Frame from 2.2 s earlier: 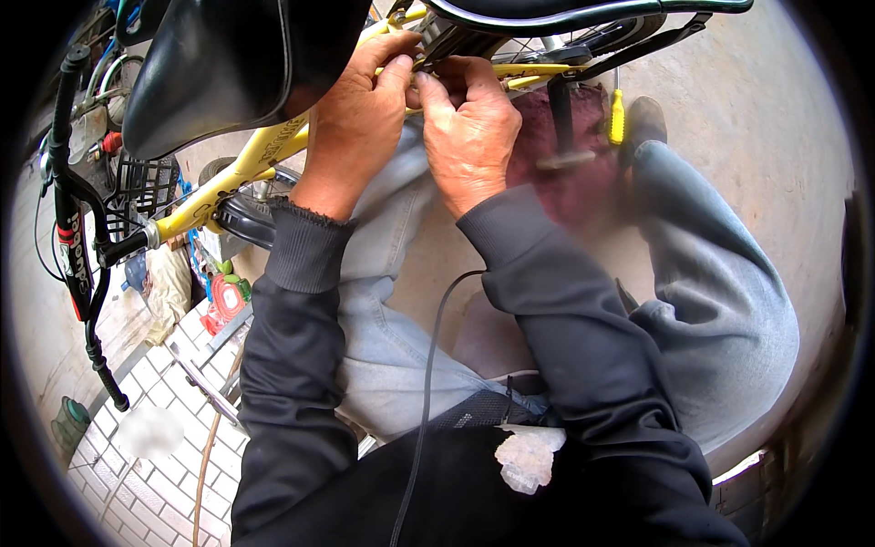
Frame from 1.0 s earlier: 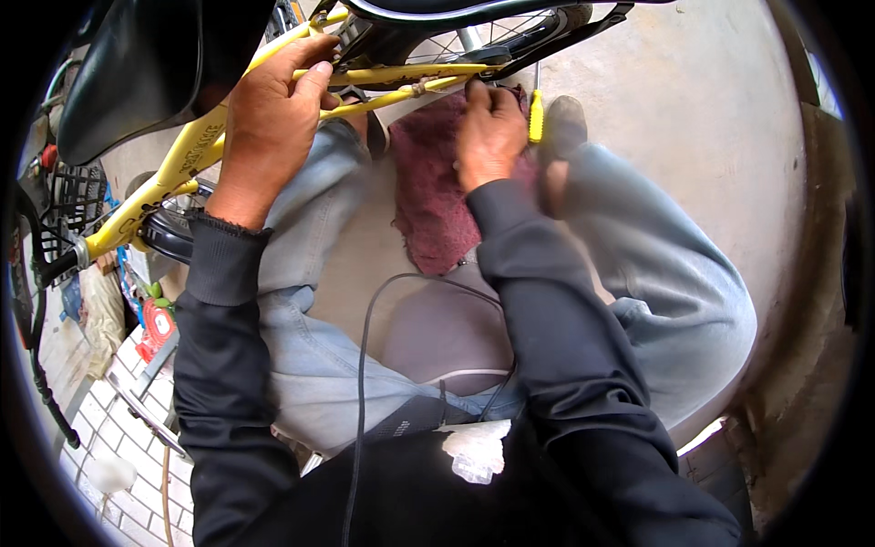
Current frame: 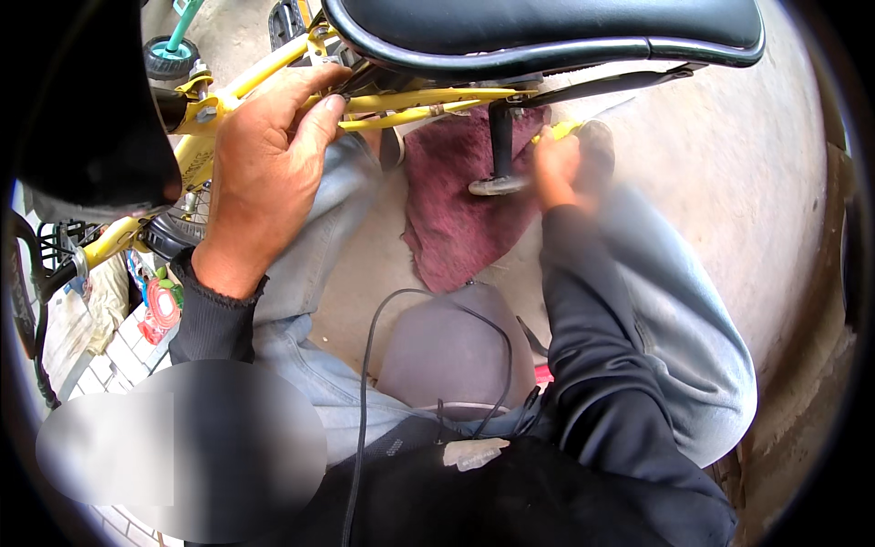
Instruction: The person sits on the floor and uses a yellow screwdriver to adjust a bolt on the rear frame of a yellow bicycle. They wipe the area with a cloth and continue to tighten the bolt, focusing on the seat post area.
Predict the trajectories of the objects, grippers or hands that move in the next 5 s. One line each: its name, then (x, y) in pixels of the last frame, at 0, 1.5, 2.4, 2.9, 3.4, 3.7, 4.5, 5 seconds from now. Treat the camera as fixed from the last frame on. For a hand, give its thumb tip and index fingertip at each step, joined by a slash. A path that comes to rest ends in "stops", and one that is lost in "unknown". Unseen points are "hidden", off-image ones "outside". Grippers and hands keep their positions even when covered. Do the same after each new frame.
yellow-handled screwdriver: (571, 126) (540, 324) (419, 313) (400, 302) (401, 295) (405, 295) (400, 300) (398, 302)
left hand: (338, 101)/(342, 75) (384, 75)/(391, 38) (338, 80)/(369, 39) (337, 80)/(368, 37) (335, 82)/(367, 40) (336, 82)/(369, 42) (340, 77)/(369, 38) (343, 77)/(373, 43)
right hand: (547, 128)/(560, 144) (541, 325)/(559, 298) (456, 303)/(469, 288) (441, 292)/(456, 277) (441, 288)/(456, 273) (440, 287)/(460, 271) (434, 285)/(460, 269) (429, 288)/(456, 275)

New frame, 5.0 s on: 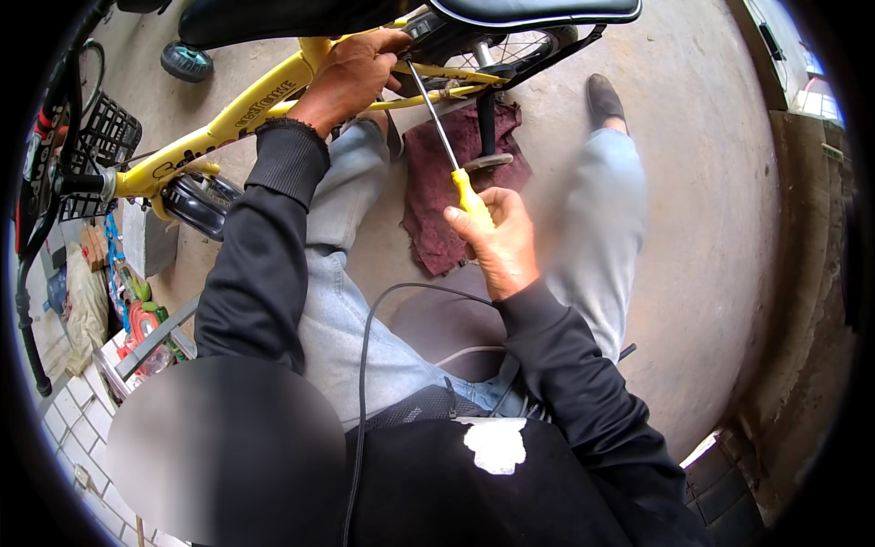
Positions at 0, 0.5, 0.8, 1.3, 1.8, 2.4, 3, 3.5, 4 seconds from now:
yellow-handled screwdriver: (454, 160) (451, 163) (449, 163) (452, 161) (447, 166) (446, 165) (449, 163) (450, 165) (436, 162)
left hand: (390, 56)/(407, 40) (392, 54)/(406, 42) (391, 56)/(407, 43) (392, 55)/(407, 43) (392, 56)/(408, 42) (393, 53)/(407, 41) (394, 52)/(408, 40) (395, 53)/(407, 41) (377, 53)/(384, 43)
right hand: (453, 206)/(469, 203) (465, 198)/(462, 200) (447, 212)/(463, 205) (457, 206)/(462, 203) (455, 204)/(455, 208) (452, 211)/(450, 212) (453, 209)/(462, 207) (465, 201)/(461, 206) (445, 203)/(449, 202)

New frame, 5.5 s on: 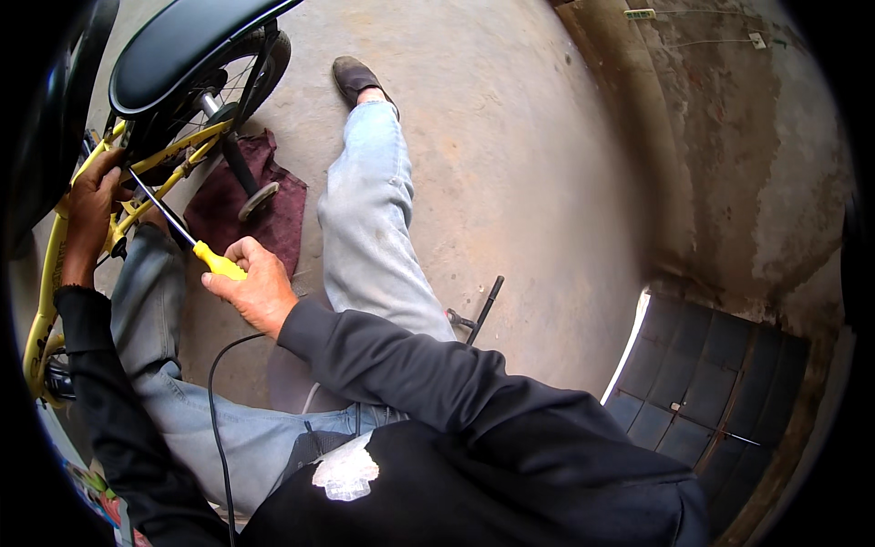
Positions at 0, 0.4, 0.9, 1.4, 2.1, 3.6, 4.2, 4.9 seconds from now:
left hand: (115, 171)/(121, 152) (115, 169)/(123, 151) (116, 170)/(123, 151) (116, 169)/(124, 150) (116, 167)/(124, 147) (116, 167)/(123, 149) (119, 162)/(127, 140) (125, 156)/(134, 147)
right hand: (209, 279)/(228, 262) (208, 274)/(214, 276) (215, 267)/(229, 255) (211, 269)/(220, 273) (207, 278)/(223, 266) (204, 279)/(217, 268) (213, 271)/(219, 264) (215, 275)/(226, 261)

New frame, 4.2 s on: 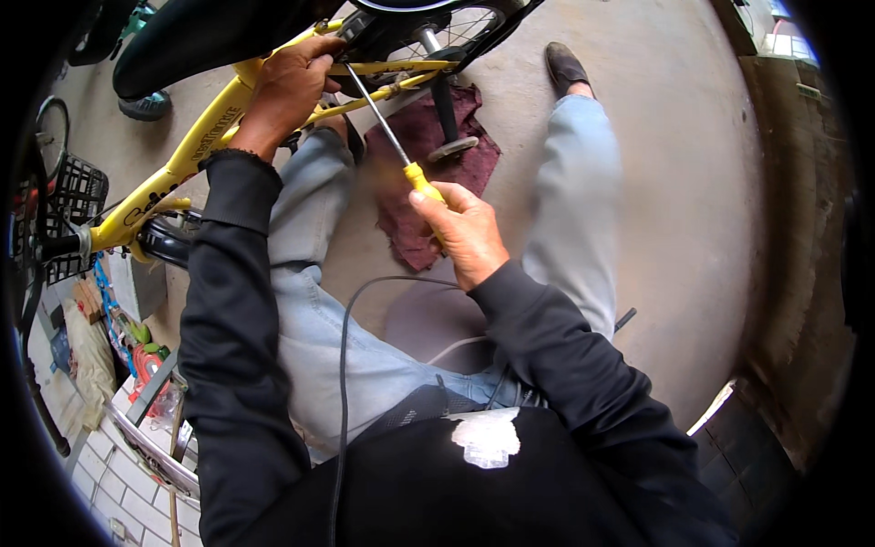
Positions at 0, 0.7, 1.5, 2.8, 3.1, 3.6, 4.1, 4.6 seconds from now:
yellow-handled screwdriver: (405, 159) (402, 160) (397, 165) (403, 158) (402, 162) (408, 158) (406, 161) (464, 153)
left hand: (328, 56)/(340, 39) (339, 52)/(347, 49) (336, 51)/(348, 51) (336, 51)/(347, 51) (335, 51)/(346, 50) (335, 52)/(347, 50) (332, 55)/(345, 49) (216, 163)/(221, 142)
right hand: (415, 197)/(414, 192) (413, 201)/(422, 192) (416, 195)/(410, 205) (419, 189)/(420, 198) (425, 188)/(417, 203) (410, 199)/(430, 189) (418, 193)/(423, 194) (465, 168)/(469, 176)

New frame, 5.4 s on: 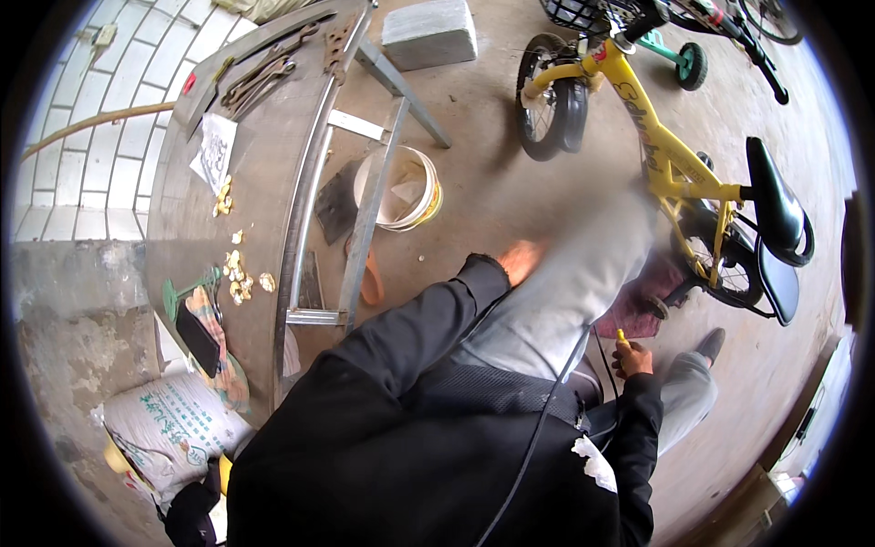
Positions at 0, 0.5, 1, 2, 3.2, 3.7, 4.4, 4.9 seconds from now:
yellow-handled screwdriver: (621, 336) (604, 349) (595, 324) (632, 363) (635, 354) (681, 336) (670, 334) (668, 330)
maroon cloth: (638, 301) (638, 301) (638, 301) (638, 301) (657, 333) (687, 330) stops
flat multi-hole metal wrench: hidden hidden hidden hidden (633, 270) (633, 270) (616, 260) (610, 259)
left hand: (545, 256)/(551, 247) (557, 244)/(551, 254) (534, 243)/(533, 219) (502, 211)/(507, 213) (548, 182)/(538, 175) (640, 292)/(634, 281) (606, 277)/(596, 259) (600, 271)/(593, 262)
right hand: (620, 340)/(618, 343) (602, 355)/(604, 359) (596, 331)/(599, 335) (629, 372)/(626, 378) (628, 358)/(621, 365) (680, 355)/(680, 360) (665, 360)/(672, 363) (663, 359)/(671, 359)

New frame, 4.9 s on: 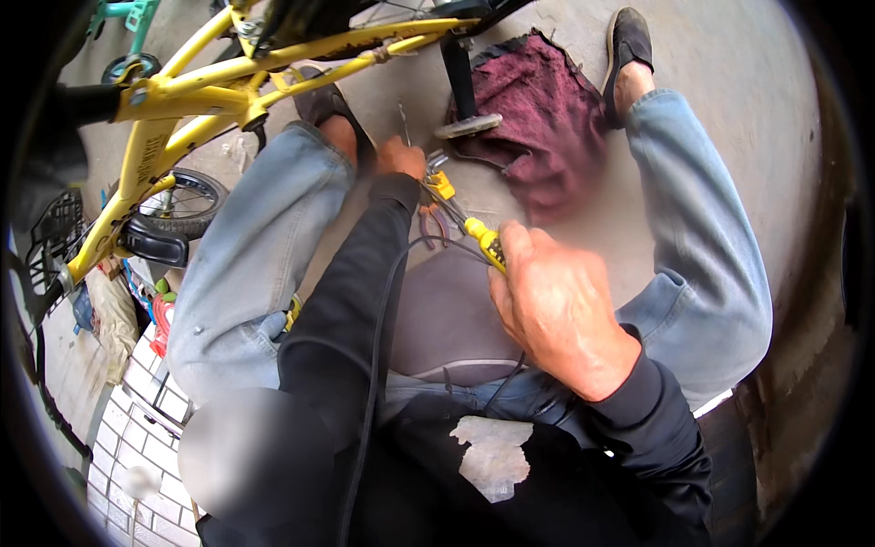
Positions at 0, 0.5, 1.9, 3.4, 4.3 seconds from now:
yellow-handled screwdriver: (472, 226) (520, 203) (442, 142) (434, 150) (421, 136)
flat multi-hole metal wrench: (405, 127) (341, 133) (230, 83) (217, 52) (245, 31)
left hand: (414, 149)/(401, 148) (339, 139)/(321, 121) (179, 117)/(199, 99) (186, 75)/(185, 53) (195, 46)/(237, 24)
right hand: (510, 270)/(523, 258) (569, 237)/(585, 228) (500, 161)/(512, 139) (493, 165)/(509, 151) (473, 153)/(497, 132)

